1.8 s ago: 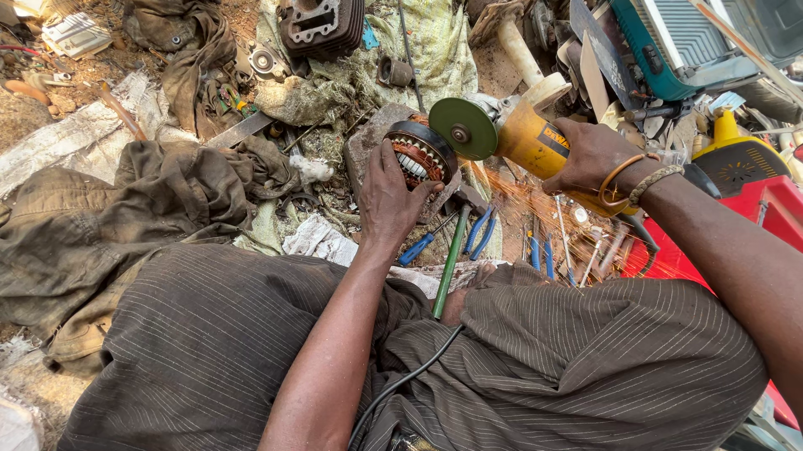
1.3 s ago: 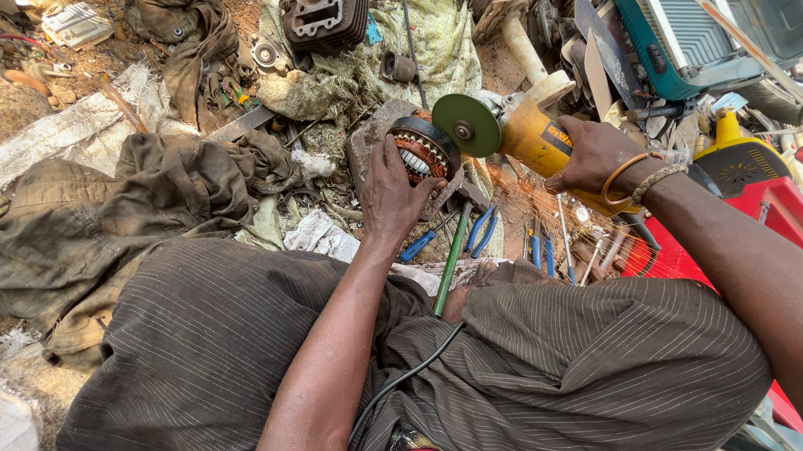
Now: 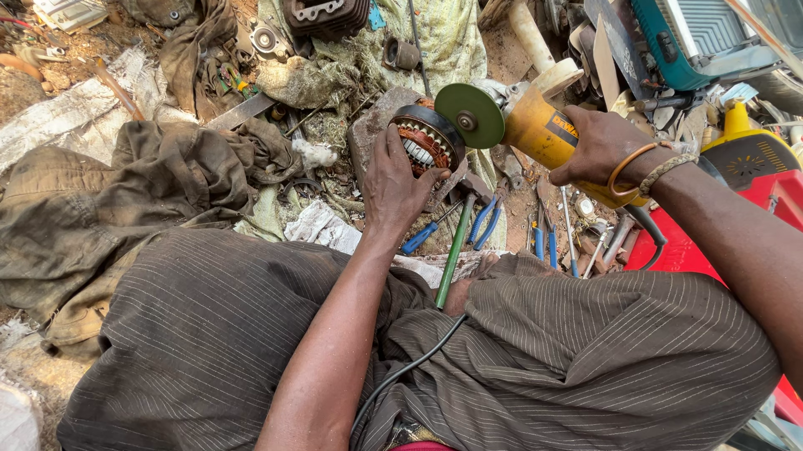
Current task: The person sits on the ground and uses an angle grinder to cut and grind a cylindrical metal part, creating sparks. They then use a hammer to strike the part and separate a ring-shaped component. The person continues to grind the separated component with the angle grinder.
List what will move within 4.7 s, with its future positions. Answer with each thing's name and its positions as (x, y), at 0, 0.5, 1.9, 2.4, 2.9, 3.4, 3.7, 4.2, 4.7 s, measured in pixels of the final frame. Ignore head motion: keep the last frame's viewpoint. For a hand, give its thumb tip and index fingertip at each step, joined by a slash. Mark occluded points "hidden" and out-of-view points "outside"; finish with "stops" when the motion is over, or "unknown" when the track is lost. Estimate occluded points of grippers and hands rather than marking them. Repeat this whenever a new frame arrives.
yellow DeWalt angle grinder: (541, 130) (540, 133) (567, 139) (541, 135) (527, 122) (527, 125) (524, 125) (523, 127) (530, 134)
right hand: (555, 182)/(565, 131) (555, 186)/(565, 133) (573, 194)/(585, 138) (554, 188)/(556, 125) (544, 177)/(546, 110) (544, 184)/(549, 118) (541, 185)/(546, 119) (541, 186)/(547, 122) (550, 190)/(560, 131)

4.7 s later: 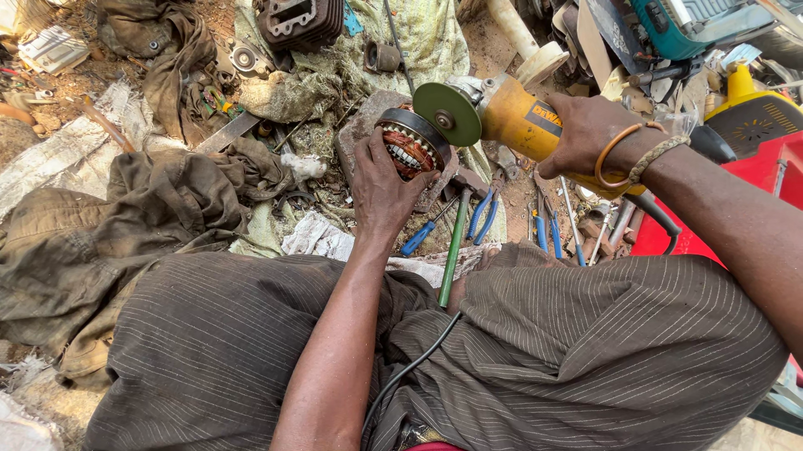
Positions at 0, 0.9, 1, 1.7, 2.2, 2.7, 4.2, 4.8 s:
yellow DeWalt angle grinder: (521, 121) (522, 125) (521, 125) (542, 117) (525, 109) (510, 101) (518, 106) (522, 118)
right hand: (547, 177)/(551, 116) (545, 181)/(553, 121) (544, 180)/(550, 121) (557, 179)/(569, 122) (546, 167)/(550, 100) (536, 153)/(537, 82) (551, 157)/(538, 79) (546, 167)/(546, 97)

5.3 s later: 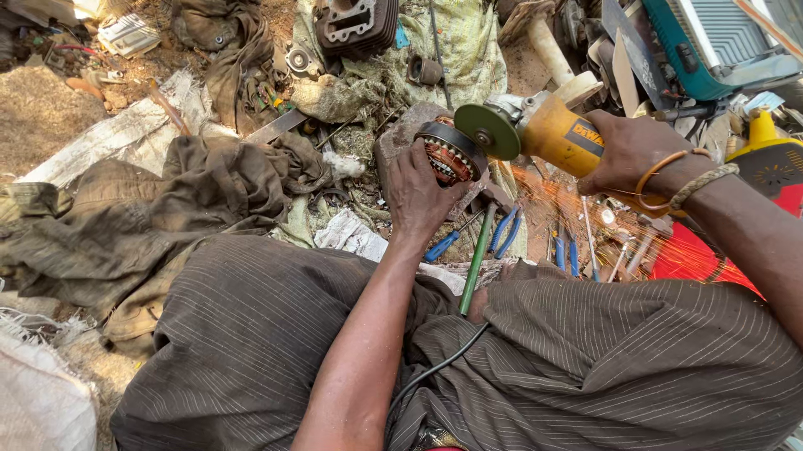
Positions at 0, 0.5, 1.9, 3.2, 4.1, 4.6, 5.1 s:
yellow DeWalt angle grinder: (562, 138) (569, 142) (546, 161) (545, 161) (546, 164) (573, 148) (575, 145)
round motor stator with copper windings: (450, 152) (449, 152) (440, 167) (440, 167) (437, 167) (439, 168) (439, 176)
left hand: (468, 188)/(418, 141) (466, 184)/(422, 140) (461, 200)/(413, 156) (461, 203)/(412, 158) (458, 203)/(410, 158) (460, 205)/(412, 159) (465, 212)/(410, 170)
right hand: (586, 191)/(592, 131) (587, 191)/(593, 134) (569, 205)/(566, 152) (568, 207)/(564, 155) (570, 208)/(568, 153) (583, 201)/(588, 141) (588, 193)/(593, 130)

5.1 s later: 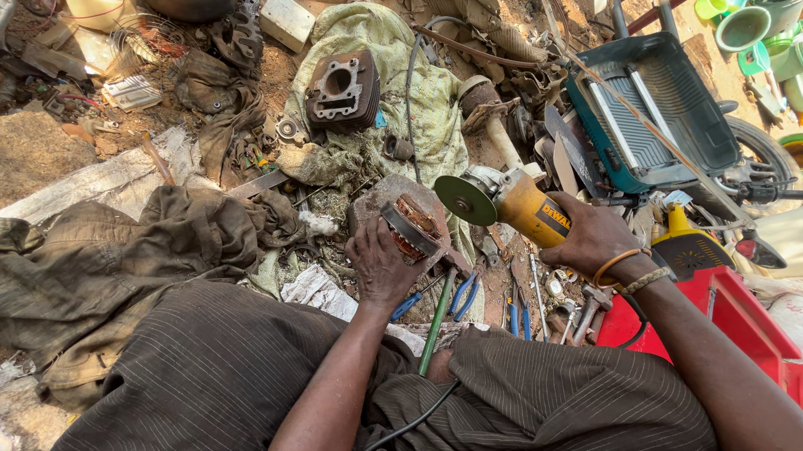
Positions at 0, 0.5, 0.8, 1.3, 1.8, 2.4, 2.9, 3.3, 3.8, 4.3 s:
yellow DeWalt angle grinder: (534, 214) (524, 219) (521, 215) (513, 215) (504, 206) (506, 211) (509, 216) stops
right hand: (544, 259)/(550, 202) (538, 266)/(540, 203) (537, 261)/(534, 201) (532, 261)/(530, 203) (526, 251)/(516, 189) (527, 257)/(521, 199) (529, 259)/(524, 201) (526, 260)/(525, 211) stops

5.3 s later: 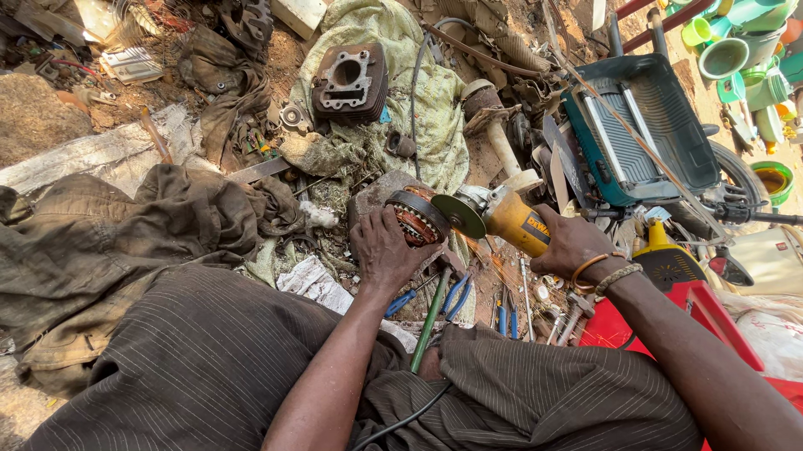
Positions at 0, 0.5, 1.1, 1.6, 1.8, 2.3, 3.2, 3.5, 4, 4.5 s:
yellow DeWalt angle grinder: (519, 225) (519, 226) (517, 226) (518, 225) (528, 225) (535, 216) (510, 201) (515, 206) stops
right hand: (535, 264)/(536, 216) (535, 267)/(536, 218) (532, 269)/(536, 222) (532, 269)/(535, 219) (539, 267)/(541, 212) (543, 261)/(550, 202) (528, 250)/(523, 186) (535, 254)/(527, 189) stops

